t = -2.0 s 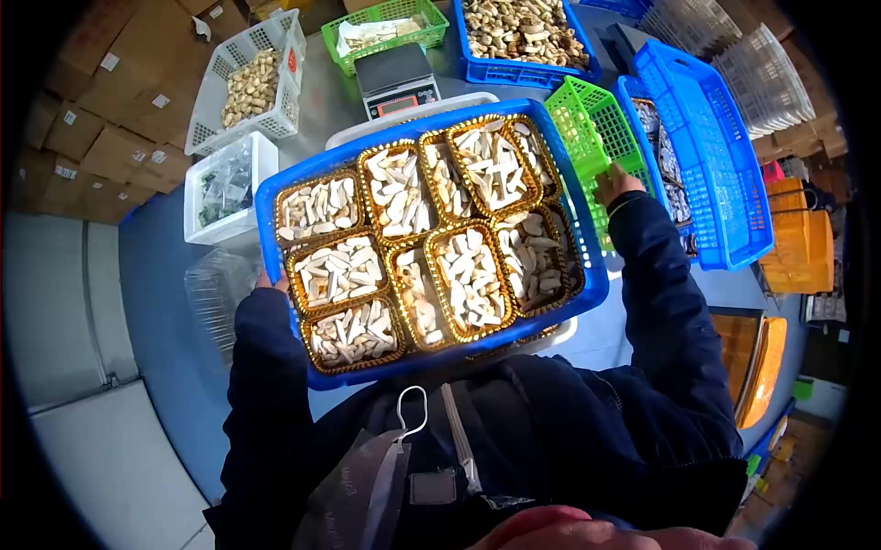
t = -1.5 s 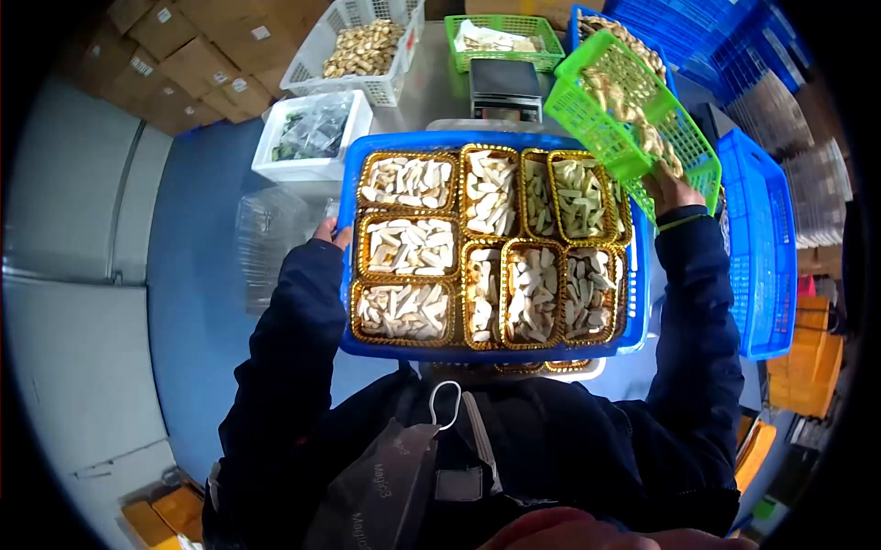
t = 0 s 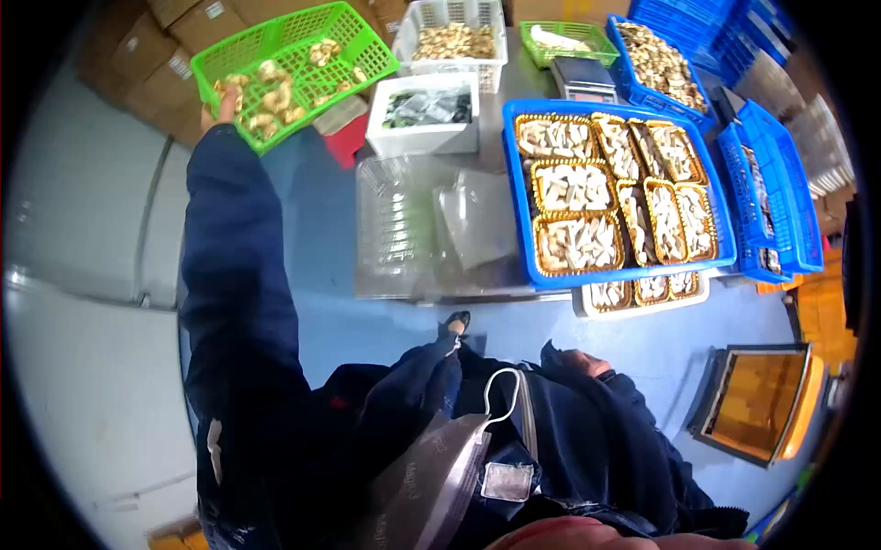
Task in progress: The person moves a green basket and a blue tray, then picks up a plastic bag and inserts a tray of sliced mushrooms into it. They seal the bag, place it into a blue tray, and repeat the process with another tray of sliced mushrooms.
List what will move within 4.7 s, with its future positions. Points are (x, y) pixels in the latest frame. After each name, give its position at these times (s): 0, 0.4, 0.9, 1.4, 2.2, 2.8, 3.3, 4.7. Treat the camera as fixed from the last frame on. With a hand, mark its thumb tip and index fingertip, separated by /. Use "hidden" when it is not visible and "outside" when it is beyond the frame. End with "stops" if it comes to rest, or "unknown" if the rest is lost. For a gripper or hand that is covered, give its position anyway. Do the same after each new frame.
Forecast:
green plastic basket: (295, 76) (408, 1) (368, 6) (422, 119) (421, 101) stops
empty blue plastic tray: (780, 186) (780, 186) (780, 186) (780, 186) (780, 186) (780, 186) (780, 186) (763, 181)
left hand: (223, 87)/(215, 88) (415, 1)/outside (353, 1)/(344, 4) (356, 100)/(371, 109) (419, 182)/(420, 161) (724, 334)/(722, 331) (779, 263)/(773, 253) (758, 210)/(741, 190)
right hand: (560, 368)/(558, 354) (534, 371)/(542, 368) (518, 374)/(524, 371) (521, 368)/(527, 364) (595, 452)/(598, 440) (691, 433)/(700, 421) (798, 330)/(797, 325) (829, 238)/(825, 230)

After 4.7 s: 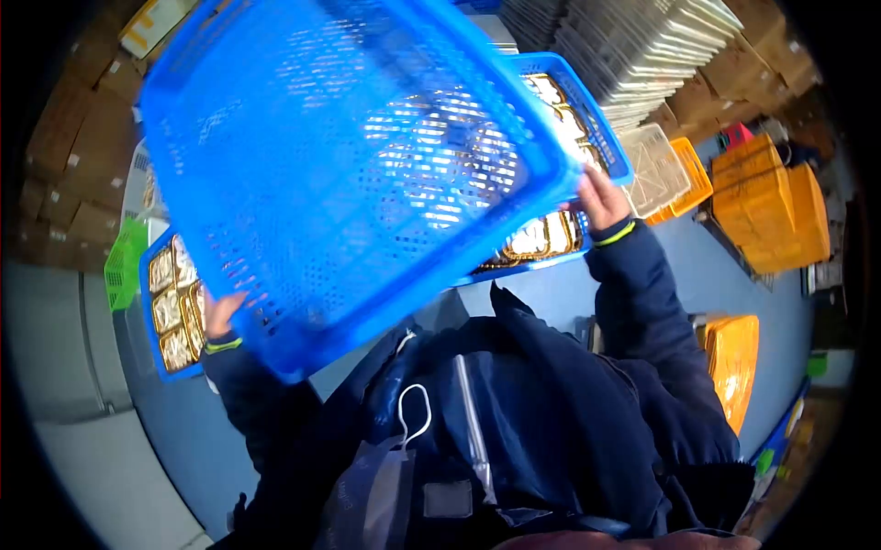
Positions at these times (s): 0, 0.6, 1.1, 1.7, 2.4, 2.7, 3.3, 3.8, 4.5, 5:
empty blue plastic tray: (351, 172) (135, 248) (180, 204) (171, 213) hidden hidden hidden hidden hidden hidden
white plastic basket: (651, 169) (651, 169) (651, 169) (651, 169) (651, 169) (651, 169) (651, 169) (651, 169) (651, 169) (646, 194)
stacked pair of blue crates of mushroom trays: (544, 172) (544, 172) (544, 172) (531, 144) (498, 163) (493, 166) (494, 170) (495, 174) (507, 158) (507, 158)
left hand: (234, 284)/(234, 260) (162, 387)/(150, 371) (177, 350)/(154, 327) (207, 402)/(194, 369) unknown
right hand: (578, 182)/(566, 166) (470, 275)/(472, 280) (570, 235)/(568, 230) (580, 253)/(580, 257) (546, 264)/(540, 265) (550, 257)/(541, 254) (552, 243)/(542, 247) (548, 242)/(535, 251) (633, 273)/(632, 276) (646, 232)/(646, 241)

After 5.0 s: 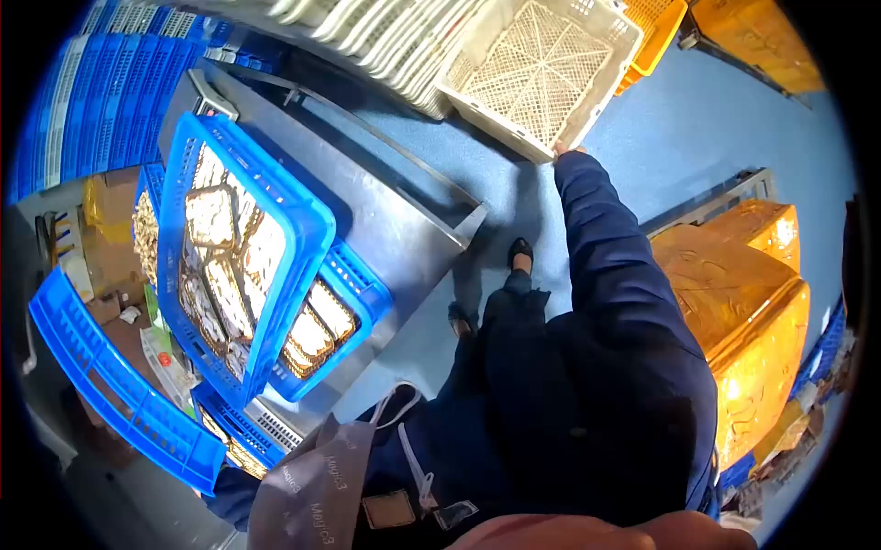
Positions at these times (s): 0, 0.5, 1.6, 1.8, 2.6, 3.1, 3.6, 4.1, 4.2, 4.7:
empty blue plastic tray: hidden hidden (563, 230) (636, 175) (569, 146) (578, 162) (537, 211) stops
white plastic basket: (541, 71) (557, 112) hidden hidden (528, 244) stops
right hand: (555, 144)/(568, 152) (570, 211)/(567, 213) (656, 500)/(672, 444) (690, 387)/(730, 366) (673, 234)/(688, 232) (698, 221)/(707, 217) (433, 320)/(432, 316) (291, 408)/(286, 406) (287, 408)/(286, 407) (305, 411)/(303, 407)

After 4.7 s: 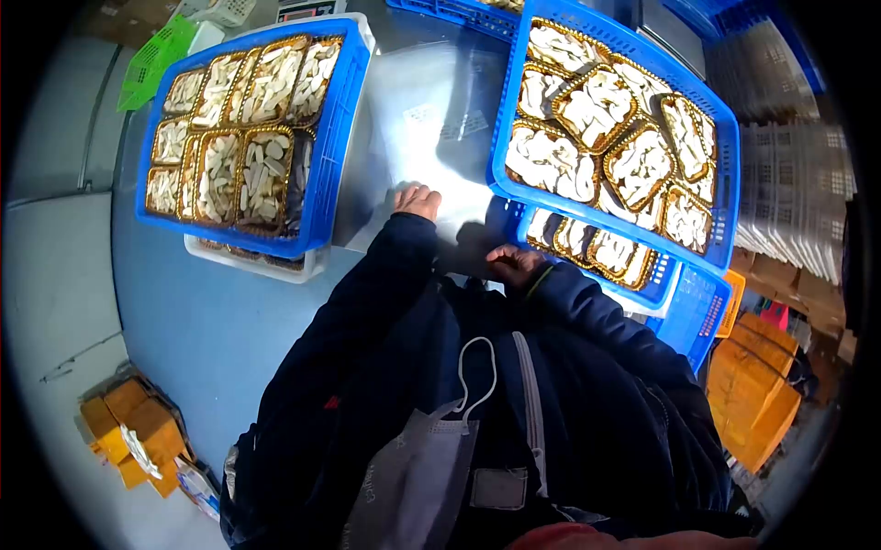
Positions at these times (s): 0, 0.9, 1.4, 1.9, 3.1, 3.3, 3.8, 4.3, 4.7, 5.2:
clear plastic bag with white label: (438, 192) (434, 209) (514, 294) (586, 373) (591, 407) (593, 405) (609, 412) (608, 395) (614, 403) (606, 368)
left hand: (438, 209)/(437, 194) (423, 190)/(433, 181) (513, 358)/(515, 358) (541, 415)/(555, 414) (586, 372)/(587, 368) (587, 368)/(587, 364) (599, 356)/(601, 328) (612, 348)/(621, 377) (597, 412)/(608, 390) (581, 346)/(591, 342)
right hand: (493, 266)/(489, 258) (459, 234)/(459, 230) (533, 327)/(528, 330) (584, 407)/(598, 394) (593, 451)/(590, 446) (595, 445)/(592, 442) (603, 463)/(606, 463) (574, 454)/(581, 450) (592, 403)/(592, 404) (611, 388)/(610, 382)

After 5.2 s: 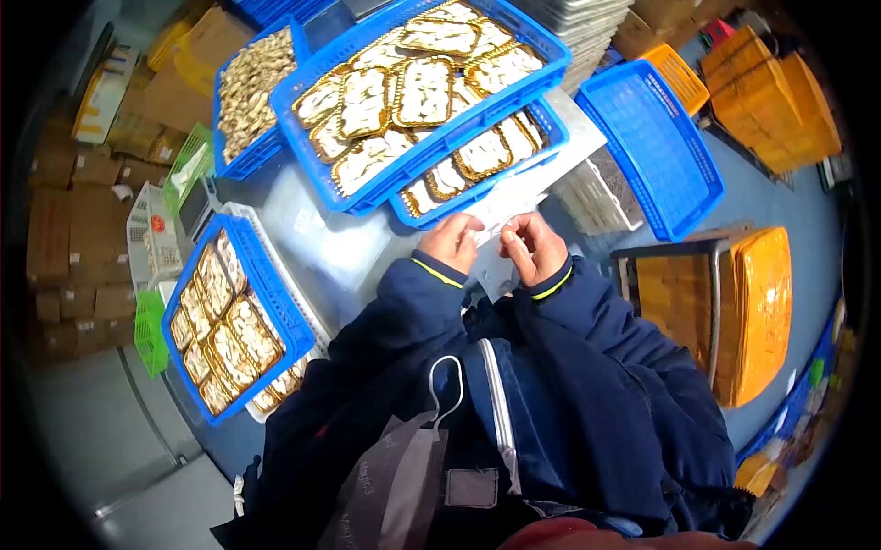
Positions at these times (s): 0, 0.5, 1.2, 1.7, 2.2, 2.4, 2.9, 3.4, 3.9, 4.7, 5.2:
clear plastic bag with white label: (502, 227) (320, 246) (335, 272) (352, 278) (356, 266) (359, 280) (338, 259) (279, 225) (255, 206) (255, 190) (261, 199)
gold tray of sliced mushrooms: (363, 102) (363, 102) (363, 102) (363, 102) (363, 102) (363, 102) (363, 102) (363, 102) (361, 103) (366, 98) (356, 155)
left hand: (470, 235)/(475, 224) (331, 301)/(318, 300) (371, 291)/(365, 299) (388, 295)/(383, 300) (373, 297)/(367, 301) (410, 303)/(404, 305) (379, 304)/(368, 298) (277, 264)/(273, 259) (226, 235)/(228, 236) (253, 211)/(252, 214) (267, 217)/(266, 221)
right hand: (512, 234)/(512, 231) (374, 247)/(375, 245) (393, 285)/(378, 278) (390, 274)/(377, 259) (400, 301)/(378, 290) (374, 273)/(356, 251) (376, 302)/(334, 292) (327, 245)/(316, 233) (377, 116)/(390, 124) (382, 100)/(391, 97) (382, 138)/(384, 125)

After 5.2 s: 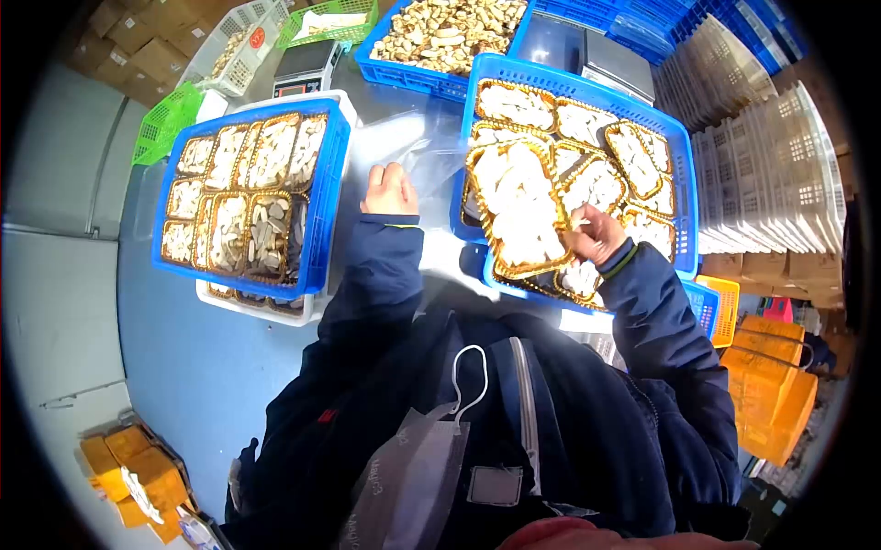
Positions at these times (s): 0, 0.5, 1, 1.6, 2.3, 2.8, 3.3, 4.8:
clear plastic bag with white label: (413, 158) (413, 208) (416, 221) (480, 202) (491, 217) (509, 238) (509, 252) (616, 263)
gold tray of sliced mushrooms: (520, 208) (467, 282) (460, 283) (498, 261) (519, 254) (512, 256) (510, 269) (620, 275)
left hand: (402, 178)/(399, 183) (401, 240)/(396, 239) (393, 273)/(395, 265) (455, 288)/(462, 290) (452, 268)/(456, 262) (461, 247)/(482, 246) (470, 261)/(489, 257) (601, 302)/(615, 273)
right hand: (565, 236)/(574, 226) (521, 284)/(524, 273) (511, 292)/(514, 284) (540, 294)/(546, 287) (557, 287)/(557, 260) (556, 290)/(566, 251) (548, 305)/(549, 284) (624, 342)/(626, 321)

